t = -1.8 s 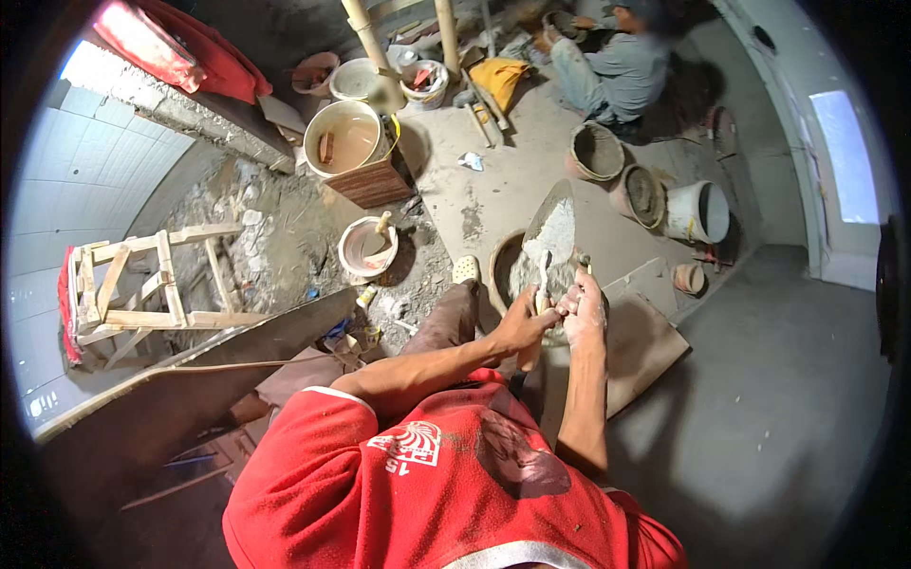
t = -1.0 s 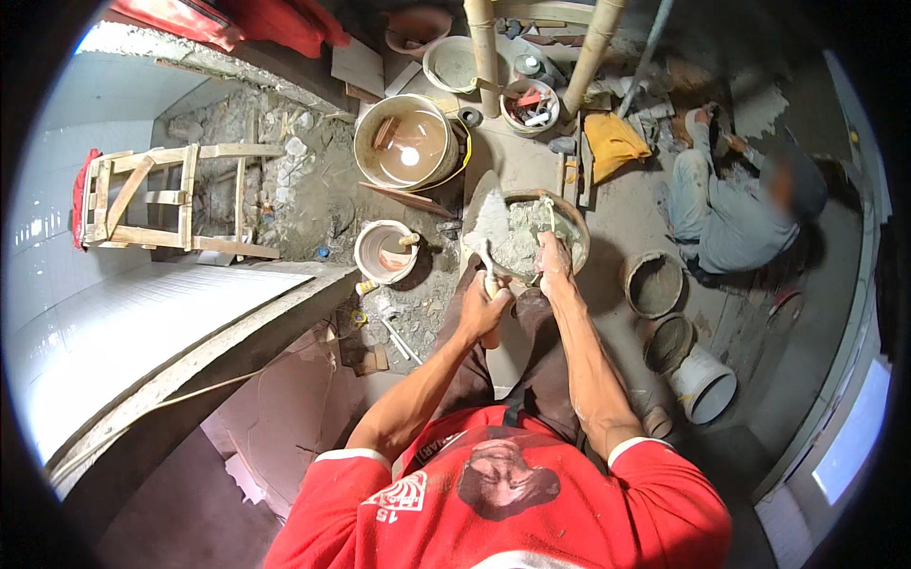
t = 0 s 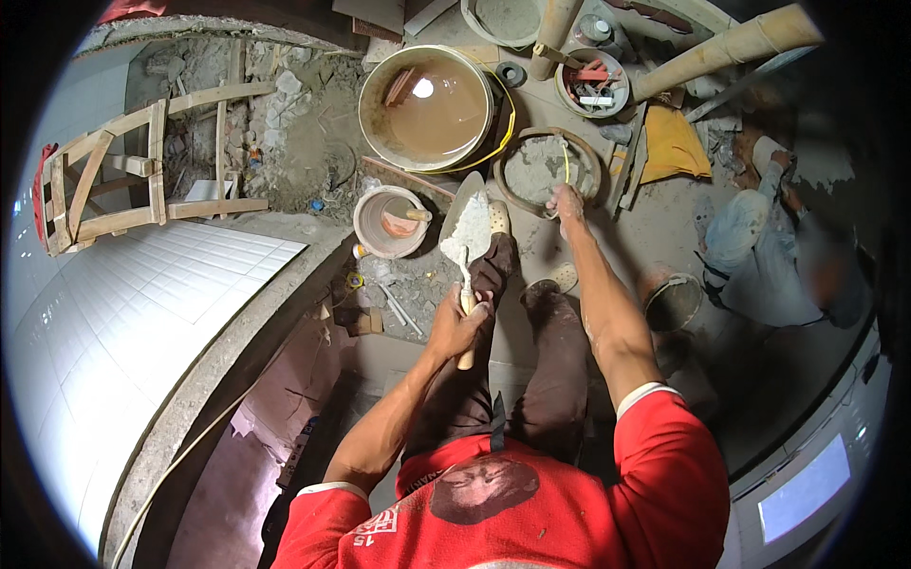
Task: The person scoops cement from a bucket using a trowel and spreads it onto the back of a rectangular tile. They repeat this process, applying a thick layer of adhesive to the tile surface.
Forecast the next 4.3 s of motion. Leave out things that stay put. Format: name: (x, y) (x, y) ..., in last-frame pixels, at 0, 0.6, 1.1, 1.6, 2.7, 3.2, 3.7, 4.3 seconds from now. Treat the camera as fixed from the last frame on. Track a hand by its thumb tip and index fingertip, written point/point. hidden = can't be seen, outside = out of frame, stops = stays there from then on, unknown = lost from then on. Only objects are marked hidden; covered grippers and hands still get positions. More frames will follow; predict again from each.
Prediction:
pointed trowel with pale cement-coated blade: (464, 249) (500, 266) (604, 283) (635, 255) (632, 163) (634, 172) stops
left hand: (483, 306)/(478, 297) (534, 276)/(531, 278) (246, 465)/(224, 431) outside (450, 434)/(445, 434) outside outside outside
right hand: (553, 185)/(551, 188) (531, 321)/(530, 314) (618, 325)/(619, 323) (637, 301)/(641, 298) (619, 194)/(627, 185) (843, 388)/(869, 308) unknown

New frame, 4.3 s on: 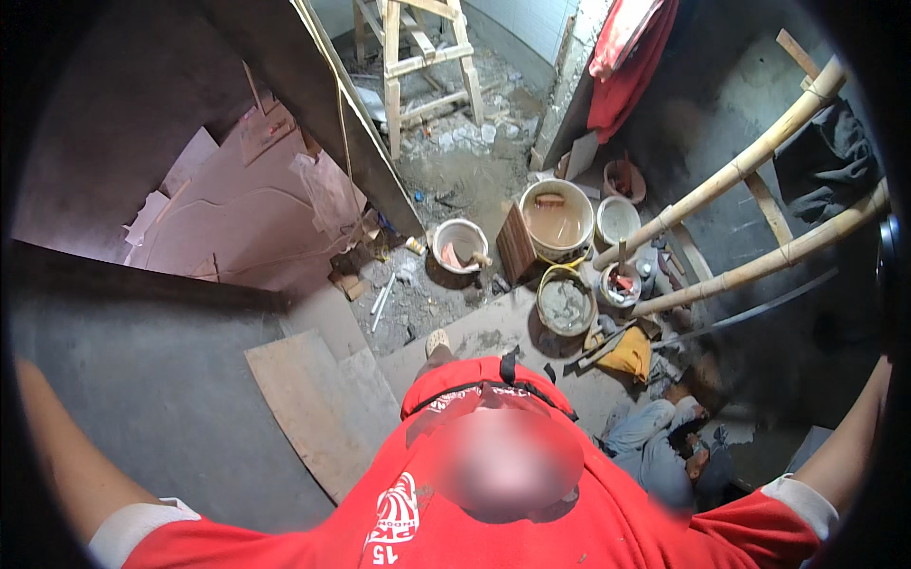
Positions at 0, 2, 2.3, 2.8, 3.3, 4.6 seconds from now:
left hand: (330, 298)/(346, 259) (161, 191)/(176, 166) (417, 276)/(411, 267) (427, 273)/(421, 271) (374, 343)/(371, 348) (407, 379)/(406, 385)
right hand: (687, 230)/(697, 182) (735, 234)/(752, 201) (597, 343)/(608, 333) (555, 314)/(557, 309) (553, 226)/(554, 213) (579, 217)/(579, 213)

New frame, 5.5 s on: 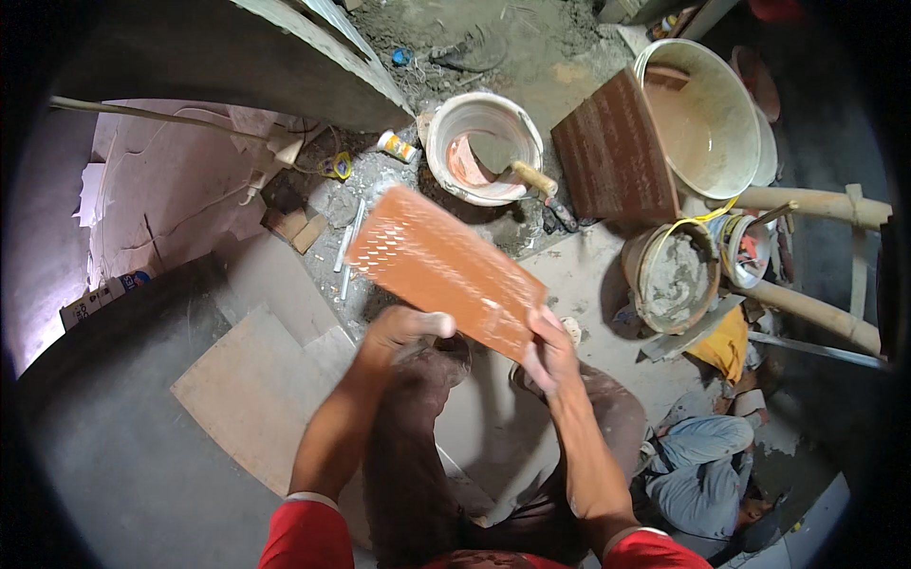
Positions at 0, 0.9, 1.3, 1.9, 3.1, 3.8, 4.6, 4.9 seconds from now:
dark steel trowel with wooden handle: (508, 164) (511, 155) (536, 134) (563, 159) (513, 181) (690, 300) (676, 308) (663, 302)
rectangular white tile with terracotta back: (447, 270) (437, 188) (392, 216) (354, 264) (293, 205) (353, 199) (362, 204) (363, 204)
left hand: (452, 326)/(459, 248) (457, 242)/(394, 171) (420, 242)/(402, 169) (336, 300)/(369, 193) (287, 219)/(282, 176) (343, 201)/(354, 165) (356, 205)/(365, 168) (360, 206)/(367, 170)
right hand: (536, 312)/(518, 290) (526, 160)/(529, 156) (574, 151)/(573, 137) (574, 206)/(585, 187) (524, 233)/(526, 213) (683, 335)/(685, 335) (674, 339)/(673, 346) (668, 333)/(669, 339)

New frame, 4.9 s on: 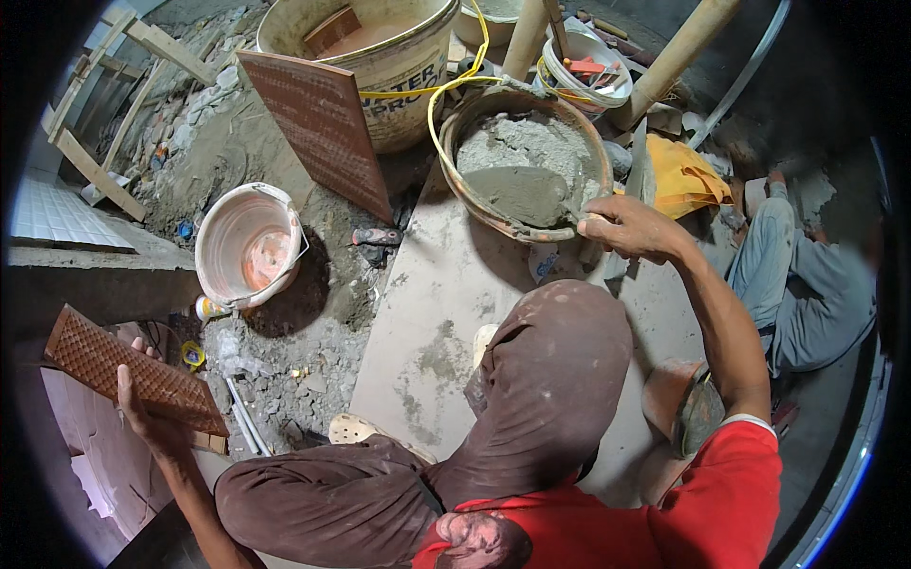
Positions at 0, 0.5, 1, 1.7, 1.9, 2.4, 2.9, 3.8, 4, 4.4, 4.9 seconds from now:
dark steel trowel with wooden handle: (538, 202) (561, 166) (592, 158) (636, 167) (603, 142) (604, 144) (594, 162) (618, 176) (606, 173) (641, 151) (631, 117)
right hand: (584, 225)/(601, 233) (595, 204)/(609, 214) (608, 189)/(620, 207) (695, 203)/(685, 181) (664, 193)/(655, 166) (670, 204)/(669, 183) (658, 223)/(653, 190) (694, 190)/(671, 176) (696, 204)/(679, 176) (711, 186)/(700, 164) (685, 157)/(685, 142)

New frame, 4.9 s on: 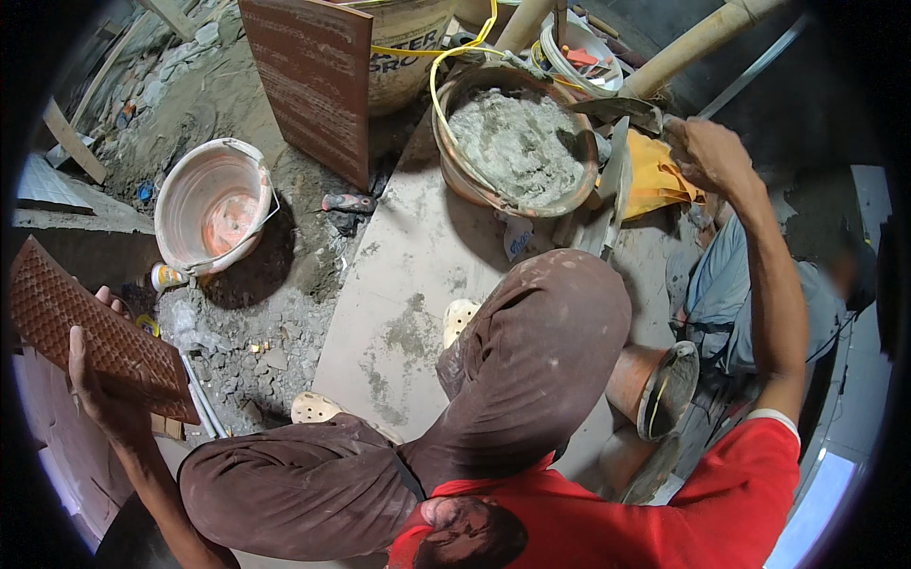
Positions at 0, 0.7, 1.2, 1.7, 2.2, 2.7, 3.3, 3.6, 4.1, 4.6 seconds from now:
dark steel trowel with wooden handle: (626, 110) (561, 154) (521, 140) (520, 151) (548, 167) (592, 185) (575, 157) (560, 144) (586, 172) (511, 143)
right hand: (674, 153)/(676, 140) (548, 192)/(559, 190) (536, 198)/(543, 181) (565, 209)/(562, 182) (619, 219)/(602, 184) (674, 221)/(653, 191) (623, 187)/(638, 196) (606, 173)/(615, 194) (606, 181)/(595, 202) (534, 147)/(516, 162)

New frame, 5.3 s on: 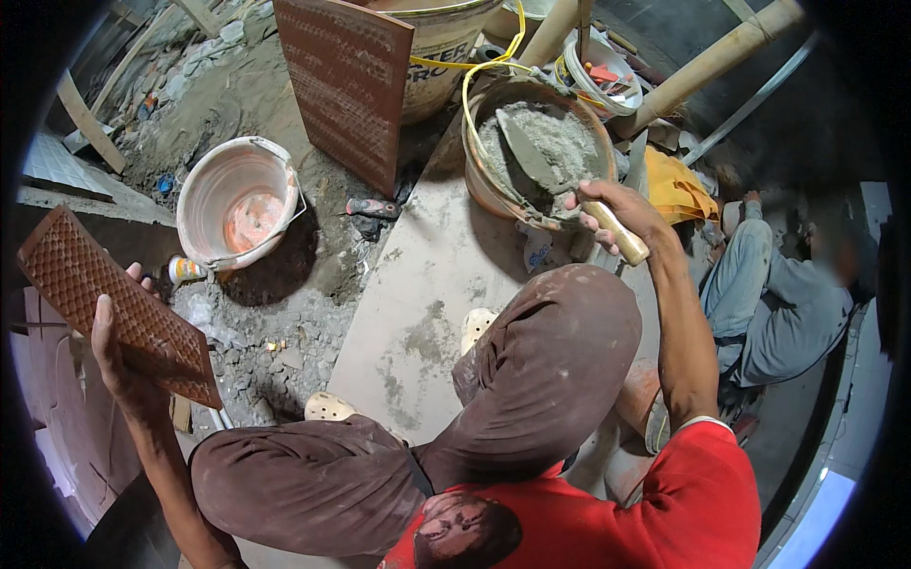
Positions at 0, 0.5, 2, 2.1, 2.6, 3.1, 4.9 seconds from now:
dark steel trowel with wooden handle: (544, 171) (579, 189) (597, 162) (589, 176) (601, 160) (599, 141) hidden
rectangular white tile with terracotta back: (120, 313) (116, 311) (122, 305) (124, 304) (121, 307) (124, 301) (137, 242)
left hand: (97, 307)/(117, 270) (95, 304)/(114, 268) (104, 299)/(120, 263) (105, 300)/(119, 263) (100, 305)/(113, 265) (102, 297)/(123, 262) (124, 116)/(166, 99)
right hand: (582, 184)/(571, 206) (620, 206)/(624, 219) (639, 170)/(661, 182) (630, 182)/(650, 195) (638, 173)/(653, 192) (632, 149)/(656, 175) (709, 181)/(717, 174)

